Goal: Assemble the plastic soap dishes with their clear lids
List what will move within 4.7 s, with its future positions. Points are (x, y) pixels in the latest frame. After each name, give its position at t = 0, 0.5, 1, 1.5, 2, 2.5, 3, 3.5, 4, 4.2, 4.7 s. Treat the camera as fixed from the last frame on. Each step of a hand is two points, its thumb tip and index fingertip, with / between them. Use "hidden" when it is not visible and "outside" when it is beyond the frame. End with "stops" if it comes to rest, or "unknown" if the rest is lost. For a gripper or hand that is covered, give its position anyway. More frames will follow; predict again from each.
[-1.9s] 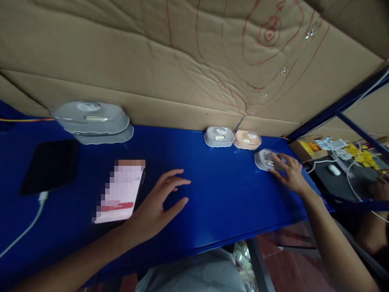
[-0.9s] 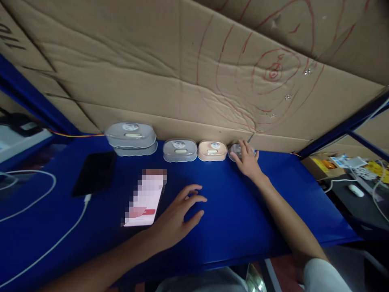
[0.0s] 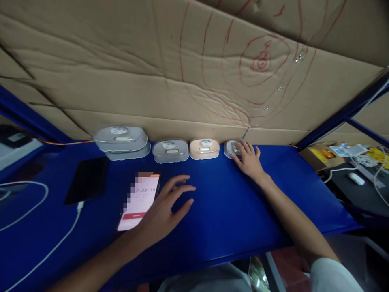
grey soap dish body: (171, 152) (175, 152) (192, 161) (198, 173) (201, 185) (200, 191) (199, 190) (202, 187) (201, 180) (216, 165) (216, 167)
grey soap dish body: (233, 149) (236, 151) (241, 150) stops
clear lid with sticker: (170, 147) (172, 147) (191, 156) (197, 169) (201, 181) (214, 169) stops
clear lid with sticker: (234, 145) (237, 147) (243, 147) stops
cream soap dish tray: hidden hidden hidden hidden hidden hidden hidden (200, 200) (190, 191) (199, 197) (199, 228)
left hand: (190, 199)/(195, 191) (176, 163)/(175, 149) (189, 174)/(192, 160) (191, 185)/(196, 174) (195, 195)/(194, 169) (197, 207)/(192, 168) (204, 206)/(195, 172) (201, 204)/(193, 165) (198, 196)/(184, 159) (195, 190)/(185, 159) (201, 207)/(204, 190)
right hand: (232, 154)/(235, 143) (238, 154)/(240, 144) (241, 156)/(248, 143) (242, 158)/(244, 143) (212, 200)/(207, 167) (219, 185)/(215, 163) (213, 211)/(204, 189) (213, 202)/(206, 189) (218, 196)/(208, 183) (232, 176)/(216, 174) (230, 182)/(212, 182)

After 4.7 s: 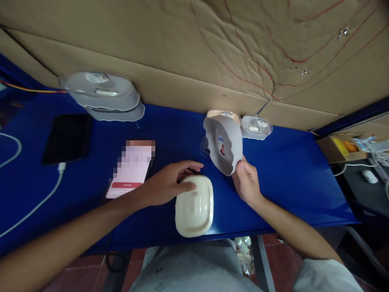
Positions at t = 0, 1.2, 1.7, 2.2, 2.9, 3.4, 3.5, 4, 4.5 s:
grey soap dish body: (223, 144) (196, 164) (290, 130) (284, 138) (251, 157) (235, 167) (234, 165) (210, 167) (211, 166)
clear lid with sticker: (205, 147) (205, 147) (205, 147) (205, 147) (205, 147) (198, 165) (197, 158) (209, 163) (211, 162)
cream soap dish tray: (194, 206) (179, 171) hidden hidden hidden hidden hidden hidden hidden
left hand: (200, 185)/(205, 168) (185, 147)/(192, 147) (202, 177)/(206, 150) (201, 182)/(208, 162) (200, 178)/(210, 156) (198, 180)/(199, 152) (200, 172)/(195, 143) (205, 183)/(208, 150) (200, 175)/(204, 147)
right hand: (237, 164)/(215, 161) (206, 188)/(205, 160) (279, 141)/(304, 124) (284, 151)/(285, 136) (259, 172)/(248, 157) (243, 181)/(233, 152) (238, 180)/(234, 146) (215, 191)/(215, 152) (222, 182)/(217, 154)

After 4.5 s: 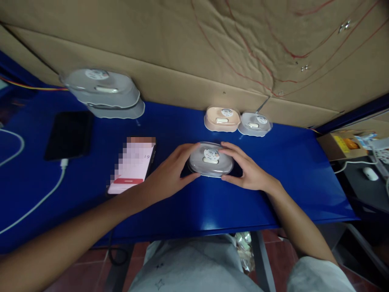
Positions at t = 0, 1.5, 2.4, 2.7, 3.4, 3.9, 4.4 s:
grey soap dish body: (211, 161) (204, 162) (206, 161) (254, 156) (267, 126) (263, 126) (263, 126)
peach soap dish body: (222, 120) (222, 120) (222, 120) (222, 120) (222, 120) (185, 123) (205, 169)
clear lid with sticker: (211, 157) (202, 158) (204, 158) (255, 152) (268, 122) stops
clear lid with sticker: (224, 115) (224, 115) (224, 115) (224, 115) (224, 115) (188, 119) (217, 146)
left hand: (200, 171)/(204, 144) (198, 173)/(200, 148) (196, 172)/(206, 149) (197, 180)/(207, 158) (198, 180)/(205, 165) (193, 164)/(199, 138) (198, 184)/(200, 141)
right hand: (222, 179)/(217, 150) (221, 180)/(217, 153) (216, 183)/(213, 153) (262, 173)/(263, 152) (271, 138)/(277, 122) (194, 139)/(193, 120) (224, 161)/(225, 148)

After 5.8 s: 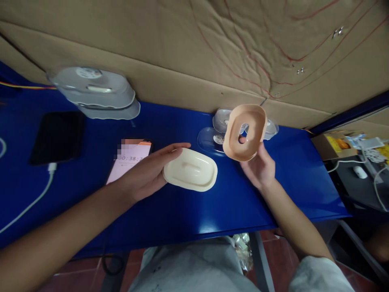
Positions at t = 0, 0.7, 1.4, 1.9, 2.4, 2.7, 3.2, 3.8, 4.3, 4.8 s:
peach soap dish body: (245, 133) (192, 167) (203, 157) (292, 132) (279, 135) (269, 149) (229, 166) (213, 173) stops
clear lid with sticker: (211, 141) (211, 141) (211, 141) (211, 141) (211, 141) (211, 141) (197, 142) (196, 153) (210, 163) (214, 167)
cream soap dish tray: (190, 170) (174, 176) hidden hidden hidden hidden hidden hidden hidden hidden
left hand: (185, 148)/(190, 146) (188, 149)/(194, 145) (179, 141)/(191, 139) (203, 178)/(208, 151) (201, 176)/(206, 153) (204, 178)/(211, 152) (197, 170)/(205, 150) (201, 168)/(200, 141) (205, 189)/(205, 148) (203, 186)/(211, 155)
right hand: (260, 140)/(241, 140) (201, 192)/(191, 172) (214, 176)/(204, 160) (293, 143)/(290, 134) (283, 147)/(279, 138) (276, 159)/(270, 154) (239, 181)/(234, 175) (224, 186)/(223, 159) (227, 178)/(223, 153) (224, 185)/(217, 154)

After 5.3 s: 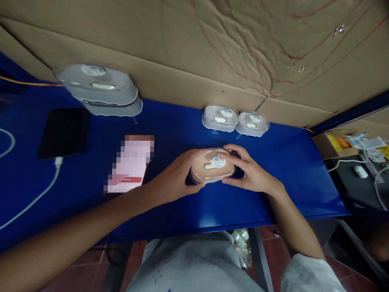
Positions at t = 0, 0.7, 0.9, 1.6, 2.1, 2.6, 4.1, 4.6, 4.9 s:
grey soap dish body: (219, 119) (219, 119) (219, 119) (225, 120) (211, 160) (205, 165) (251, 129) (207, 153) (201, 158)
peach soap dish body: (212, 165) (211, 165) (211, 165) (279, 136) (247, 126) stops
clear lid with sticker: (222, 114) (222, 114) (222, 114) (227, 115) (214, 156) (208, 159) (234, 139) stops
clear lid with sticker: (215, 162) (213, 162) (214, 162) (282, 133) (249, 122) stops
cream soap dish tray: hidden hidden hidden hidden hidden hidden (204, 156) (191, 162) hidden
left hand: (204, 182)/(210, 152) (202, 182)/(209, 153) (204, 182)/(209, 152) (218, 133)/(223, 118) (195, 169)/(207, 154) (196, 177)/(201, 148) (199, 166)/(192, 135) (202, 173)/(195, 136) (202, 176)/(197, 137)
right hand: (223, 182)/(216, 155) (223, 181)/(215, 153) (223, 181)/(215, 153) (285, 143)/(285, 131) (253, 133)/(254, 120) (209, 182)/(205, 153) (266, 139)/(243, 126) (216, 175)/(214, 159) (214, 183)/(205, 163)

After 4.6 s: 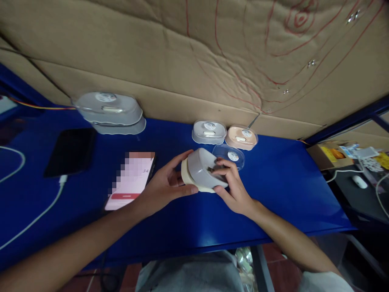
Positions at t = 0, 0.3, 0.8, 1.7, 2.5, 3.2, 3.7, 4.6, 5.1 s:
grey soap dish body: (209, 134) (209, 134) (209, 134) (209, 134) (210, 138) (206, 181) (208, 180) (204, 174) (204, 172)
grey soap dish body: (205, 169) (200, 174) (197, 165) (203, 176) (235, 151) (250, 139) stops
clear lid with sticker: (209, 128) (209, 128) (209, 128) (209, 128) (210, 133) (206, 177) (210, 176) (225, 154) (233, 157)
clear lid with sticker: (230, 157) (230, 157) (227, 151) (210, 173) (240, 146) (252, 135) stops
left hand: (200, 189)/(194, 152) (200, 191)/(196, 152) (191, 166)/(188, 149) (200, 194)/(197, 158) (204, 150)/(207, 135) (195, 195)/(200, 175) (201, 197)/(198, 159) (196, 189)/(196, 158) (196, 194)/(195, 154)
right hand: (215, 189)/(212, 174) (213, 198)/(203, 178) (231, 164)/(228, 145) (210, 198)/(211, 166) unknown

